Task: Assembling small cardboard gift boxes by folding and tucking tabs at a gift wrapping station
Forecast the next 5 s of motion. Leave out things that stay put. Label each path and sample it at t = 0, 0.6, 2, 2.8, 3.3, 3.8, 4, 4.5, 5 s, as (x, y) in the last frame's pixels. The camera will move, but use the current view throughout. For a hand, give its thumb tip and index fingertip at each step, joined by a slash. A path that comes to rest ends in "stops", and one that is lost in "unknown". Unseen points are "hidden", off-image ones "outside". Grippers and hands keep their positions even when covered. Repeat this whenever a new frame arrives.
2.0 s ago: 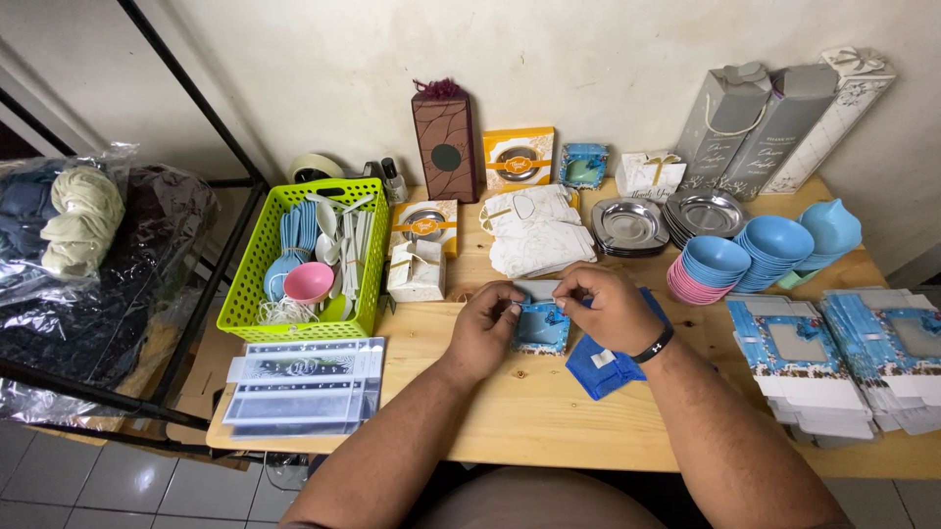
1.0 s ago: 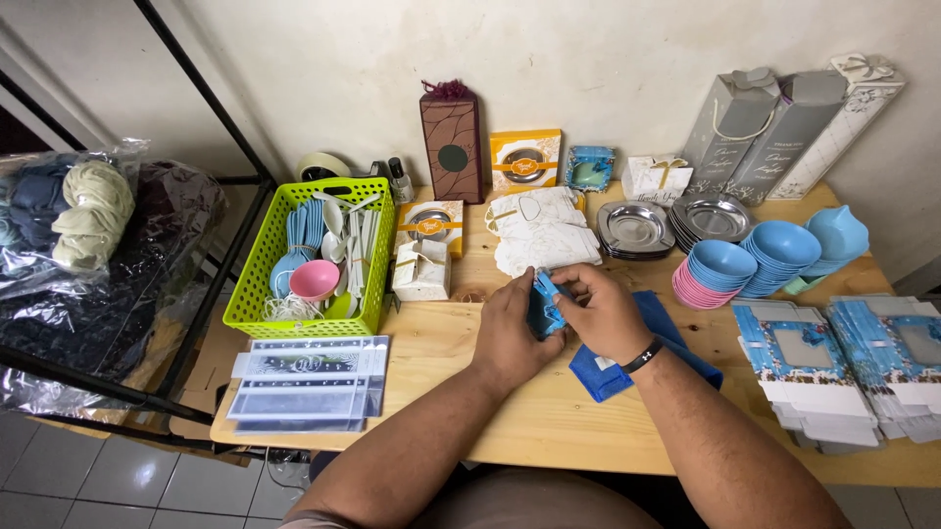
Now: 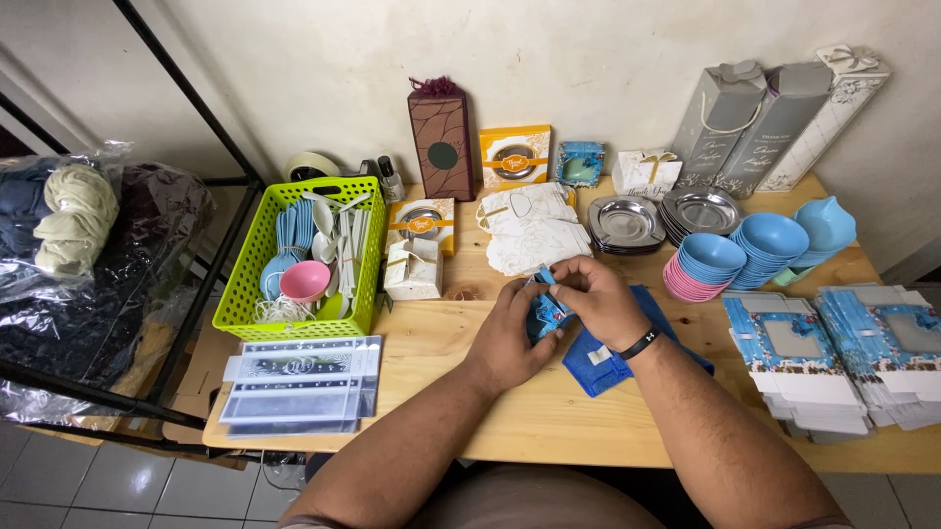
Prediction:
small blue windowed gift box: (547, 307) (544, 306) (555, 321) (539, 303) (536, 310) (539, 314) (538, 315) (539, 325) (546, 324)
left hand: (559, 335)/(547, 285) (560, 334)/(542, 286) (571, 348)/(554, 280) (548, 319)/(533, 298) (564, 330)/(539, 293) (565, 336)/(542, 303) (568, 336)/(542, 302) (560, 341)/(541, 306) (570, 346)/(546, 308)
right hand: (553, 287)/(551, 275) (552, 296)/(553, 289) (568, 281)/(539, 260) (554, 287)/(540, 279) (549, 309)/(550, 303) (546, 311)/(550, 309) (545, 313)/(549, 308) (552, 319)/(548, 310) (556, 321)/(552, 315)

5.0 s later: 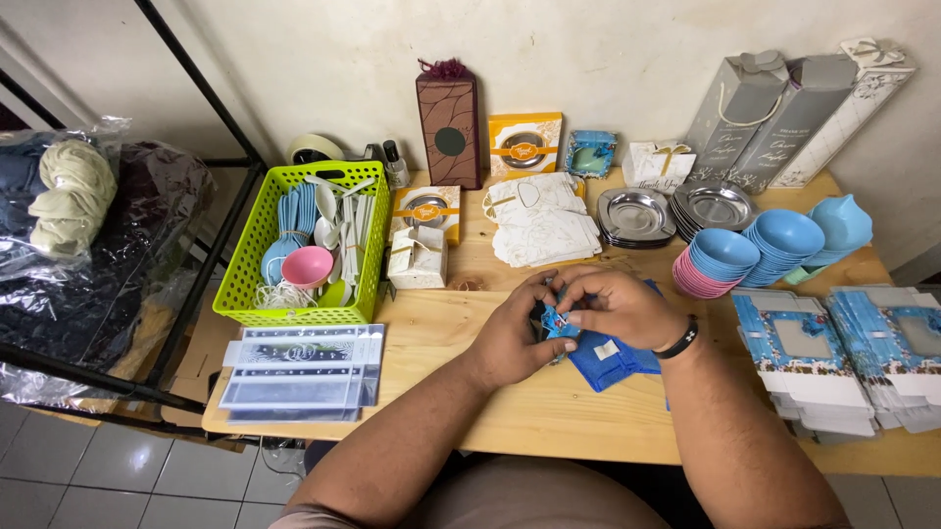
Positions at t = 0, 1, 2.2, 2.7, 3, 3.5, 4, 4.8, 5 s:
small blue windowed gift box: (551, 320) (537, 299) (541, 305) (546, 319) (549, 323) (547, 329) stops
left hand: (575, 343)/(552, 303) (565, 323)/(533, 290) (530, 296)/(523, 271) (540, 297)/(542, 279) (530, 295)/(536, 284) (536, 300)/(539, 288) (539, 301)/(539, 293) (533, 302)/(532, 294) (530, 304)/(529, 297)
right hand: (562, 317)/(558, 311) (559, 305)/(551, 285) (557, 296)/(557, 289) (551, 298)/(545, 284) (551, 297)/(552, 266) (555, 304)/(555, 291) stops

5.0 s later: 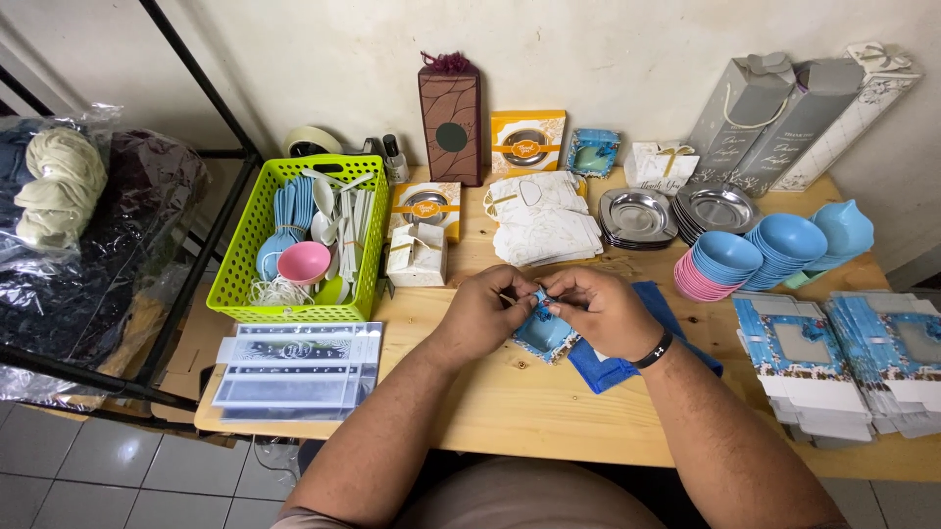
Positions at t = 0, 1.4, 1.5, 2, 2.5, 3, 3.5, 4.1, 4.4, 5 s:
small blue windowed gift box: (544, 328) (547, 337) (545, 337) (546, 334) (539, 303) (533, 294) (527, 283) (534, 291) (538, 298) (545, 300)
left hand: (531, 302)/(531, 295) (536, 307)/(533, 296) (532, 304)/(530, 296) (527, 300)/(528, 294) (527, 296)/(524, 256) (550, 330)/(506, 251) (530, 311)/(510, 250) (535, 323)/(520, 253) (540, 328)/(528, 258) (542, 331)/(534, 262)
right hand: (552, 307)/(551, 293) (549, 313)/(547, 296) (550, 314)/(549, 298) (550, 314)/(554, 296) (557, 292)/(558, 274) (561, 278)/(561, 271) (557, 297)/(561, 302) (554, 298)/(559, 303) (564, 302)/(569, 314) (583, 270)/(587, 277)

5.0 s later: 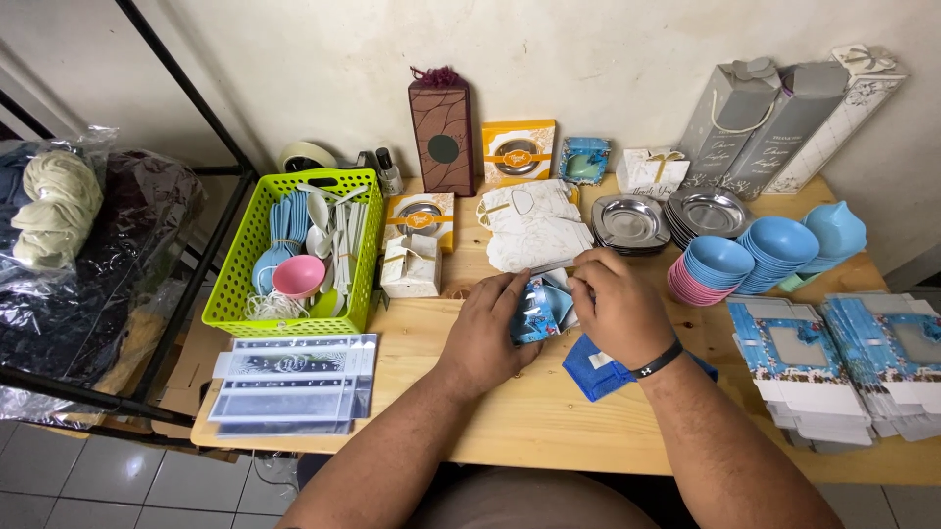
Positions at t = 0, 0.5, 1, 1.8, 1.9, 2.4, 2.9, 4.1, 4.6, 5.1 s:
small blue windowed gift box: (540, 309) (533, 307) (536, 311) (533, 309) (535, 309) (540, 306) (542, 315) (543, 314) (552, 321) (552, 323)
left hand: (538, 340)/(527, 271) (532, 336)/(523, 269) (539, 342)/(529, 272) (556, 345)/(519, 263) (542, 326)/(522, 264) (523, 309)/(520, 286) (526, 306)/(523, 293) (567, 342)/(532, 274) (569, 353)/(543, 277) (570, 355)/(545, 287)
right hand: (576, 279)/(581, 285) (572, 297)/(561, 301) (563, 293)/(561, 274) (552, 310)/(537, 276) (558, 303)/(543, 275) (562, 297)/(572, 272) (560, 299)/(551, 296) (559, 305)/(542, 280) (554, 292)/(544, 277) (560, 296)/(555, 282)

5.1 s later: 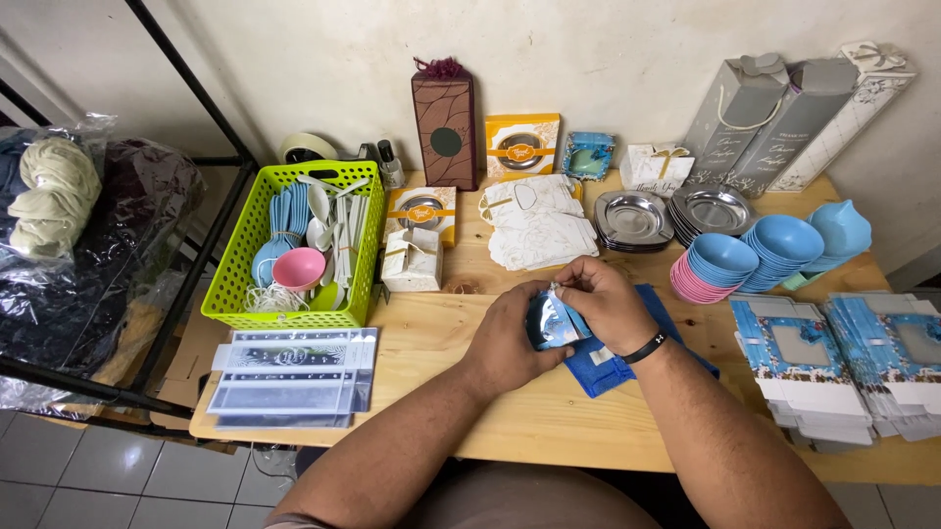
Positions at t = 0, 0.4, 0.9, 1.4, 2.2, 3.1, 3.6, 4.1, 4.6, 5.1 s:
small blue windowed gift box: (553, 319) (555, 320) (553, 320) (548, 314) (539, 325) (537, 328) (534, 329) (533, 327) (534, 314) (530, 311)
left hand: (570, 351)/(546, 283) (575, 352)/(551, 281) (569, 353)/(548, 282) (576, 340)/(544, 274) (559, 337)/(550, 289) (549, 338)/(550, 286) (541, 333)/(551, 293) (533, 329)/(544, 302) (544, 334)/(545, 292) (542, 326)/(541, 291)
right hand: (561, 292)/(556, 278) (563, 293)/(559, 278) (561, 294)/(555, 281) (556, 281)/(550, 277) (556, 317)/(563, 314) (559, 327)/(557, 316) (548, 336)/(545, 318) (545, 336)/(541, 312) (541, 315)/(542, 294) (542, 310)/(536, 293)

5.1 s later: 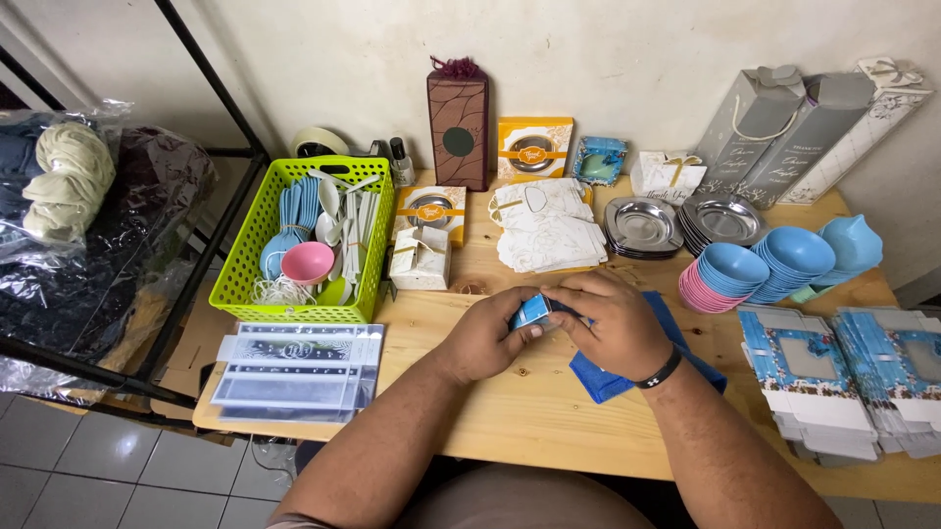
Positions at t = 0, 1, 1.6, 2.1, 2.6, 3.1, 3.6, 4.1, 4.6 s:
small blue windowed gift box: (538, 312) (545, 315) (545, 318) (544, 279) (521, 274) (545, 298) (539, 324) (537, 330) (535, 320)
left hand: (549, 327)/(549, 292) (549, 318)/(553, 296) (551, 323)/(556, 299) (540, 325)/(532, 274) (522, 295)/(500, 258) (505, 291)/(513, 257) (514, 301)/(526, 288) (511, 300)/(524, 297) (505, 293)/(518, 289)
right hand: (551, 310)/(545, 294) (553, 309)/(554, 307) (555, 313)/(556, 312) (558, 319)/(564, 250) (559, 297)/(560, 252) (587, 282)/(572, 266) (567, 289)/(554, 276) (560, 297)/(549, 289) (558, 300)/(553, 284)

